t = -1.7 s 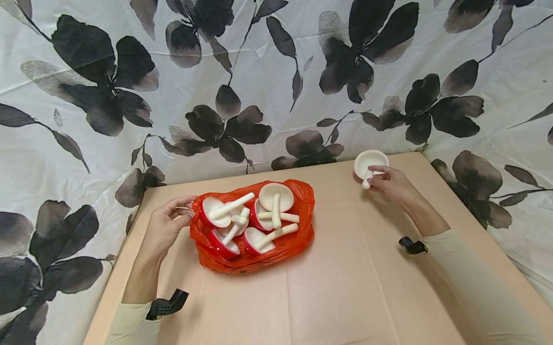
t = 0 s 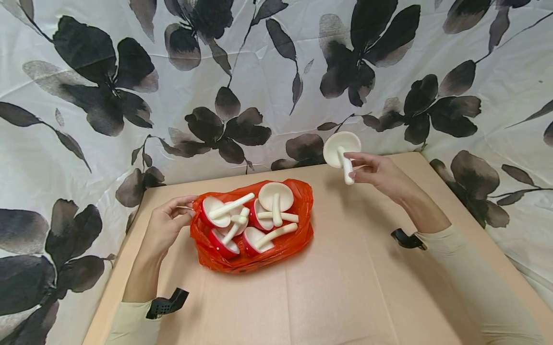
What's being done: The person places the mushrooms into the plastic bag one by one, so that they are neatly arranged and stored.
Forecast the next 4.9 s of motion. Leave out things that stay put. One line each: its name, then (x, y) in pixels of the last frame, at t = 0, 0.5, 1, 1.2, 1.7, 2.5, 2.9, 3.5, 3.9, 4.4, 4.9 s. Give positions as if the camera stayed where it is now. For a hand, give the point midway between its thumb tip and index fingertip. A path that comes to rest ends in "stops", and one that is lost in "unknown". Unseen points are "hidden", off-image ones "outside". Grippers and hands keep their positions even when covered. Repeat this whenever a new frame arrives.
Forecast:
red-capped toy mushroom with white stem: (343, 154) (331, 156) (322, 162) (319, 162) (306, 165) (286, 172) (273, 181) (262, 191) (255, 194) (253, 197) (246, 200)
right hand: (348, 165) (336, 170) (327, 176) (323, 178) (311, 181) (289, 189) (276, 198) (264, 208) (259, 212) (256, 217) (251, 220)

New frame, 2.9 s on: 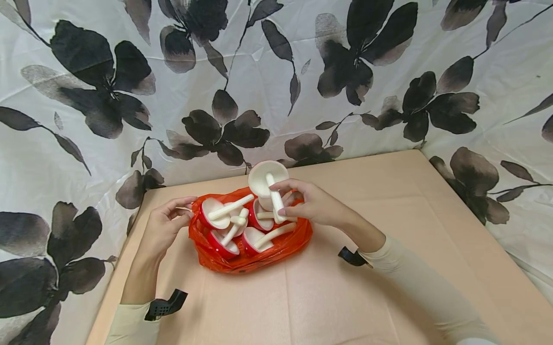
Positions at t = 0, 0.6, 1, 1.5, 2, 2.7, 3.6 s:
red-capped toy mushroom with white stem: (270, 185) (259, 194) (253, 197) (251, 201) (243, 204) (243, 209) hidden
right hand: (273, 202) (261, 212) (257, 216) (254, 221) (248, 225) (250, 232) unknown

